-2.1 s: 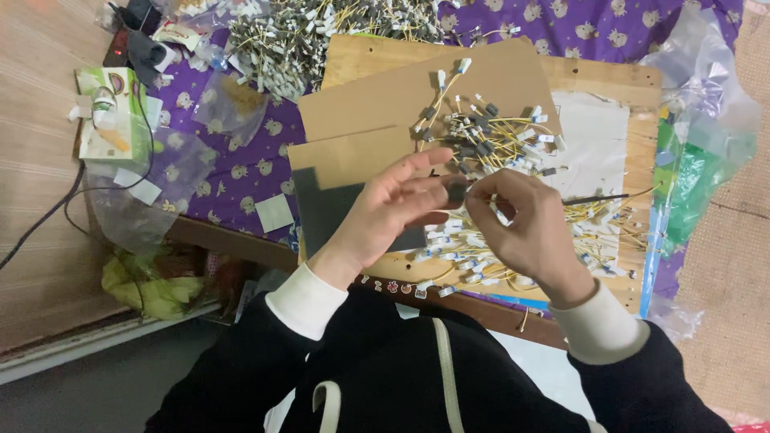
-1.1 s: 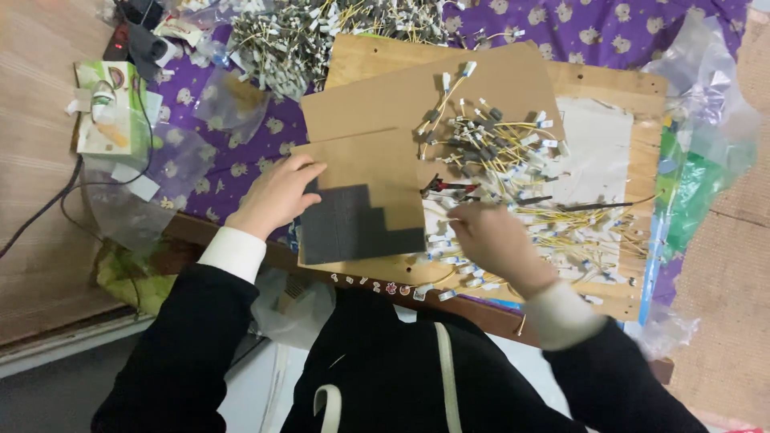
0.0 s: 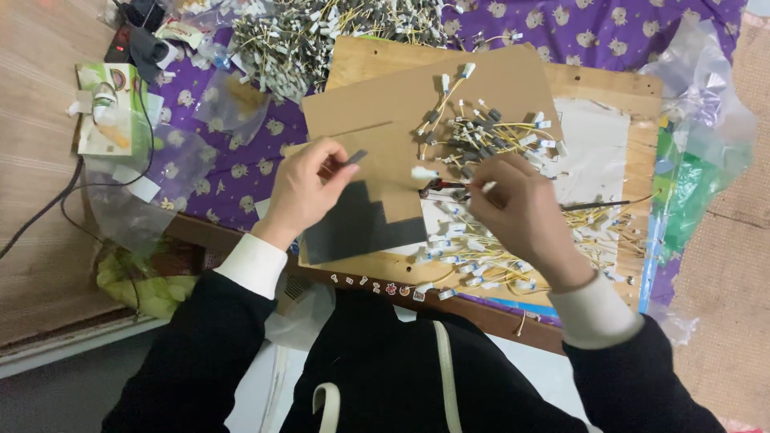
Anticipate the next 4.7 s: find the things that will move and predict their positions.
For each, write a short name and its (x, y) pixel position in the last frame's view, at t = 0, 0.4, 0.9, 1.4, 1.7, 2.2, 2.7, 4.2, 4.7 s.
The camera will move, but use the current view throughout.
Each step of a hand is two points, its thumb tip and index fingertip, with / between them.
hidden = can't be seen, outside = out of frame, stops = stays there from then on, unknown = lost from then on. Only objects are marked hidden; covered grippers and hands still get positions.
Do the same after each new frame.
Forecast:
yellow wire with white connectors: (455, 182) (479, 183) (459, 182) (459, 183) (458, 182) (461, 178) (465, 183) hidden hidden
small black foam strip: (354, 159) (381, 165) (394, 177) (454, 198) (454, 191) (460, 187) (464, 193) hidden hidden
left hand: (355, 168)/(342, 162) (377, 173)/(366, 169) (390, 183)/(380, 180) (454, 208)/(443, 209) (456, 195)/(444, 202) (457, 202)/(460, 228) (463, 209)/(463, 168) (305, 208)/(304, 176) (309, 210)/(287, 190)
right hand: (472, 192)/(474, 187) (485, 176)/(477, 166) (466, 174)/(455, 176) (470, 189)/(458, 170) (472, 189)/(461, 171) (477, 178)/(471, 173) (485, 189)/(479, 180) (472, 230)/(471, 227) (458, 222)/(464, 226)

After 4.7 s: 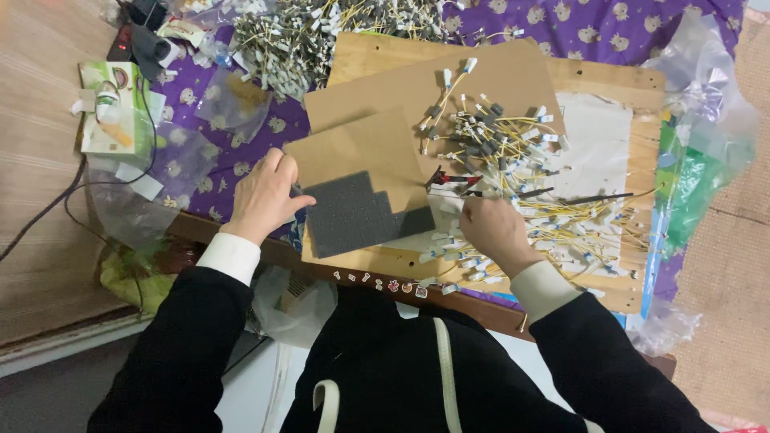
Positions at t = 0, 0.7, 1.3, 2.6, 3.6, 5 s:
yellow wire with white connectors: hidden (483, 173) (460, 176) (459, 171) (465, 184) hidden
small black foam strip: hidden (327, 143) (389, 176) (458, 180) (462, 183) hidden
left hand: (311, 205)/(289, 184) (332, 151)/(320, 142) (395, 183)/(392, 167) (455, 186)/(462, 203) (464, 201)/(460, 138) (358, 207)/(347, 192)
right hand: (460, 216)/(465, 220) (482, 186)/(470, 170) (469, 182)/(455, 163) (472, 177)/(471, 168) (480, 193)/(474, 196) (502, 197)/(508, 200)

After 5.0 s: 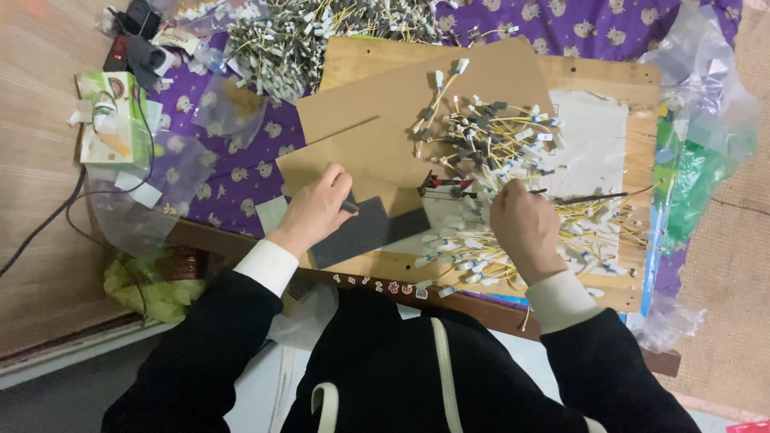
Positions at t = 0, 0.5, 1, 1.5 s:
bunch of foam-wrapped yellow wires: (493, 135) (491, 131) (484, 125) (469, 119)
right hand: (496, 200)/(503, 203) (480, 155)/(484, 150) (475, 175)/(475, 91) (476, 154)/(447, 96)

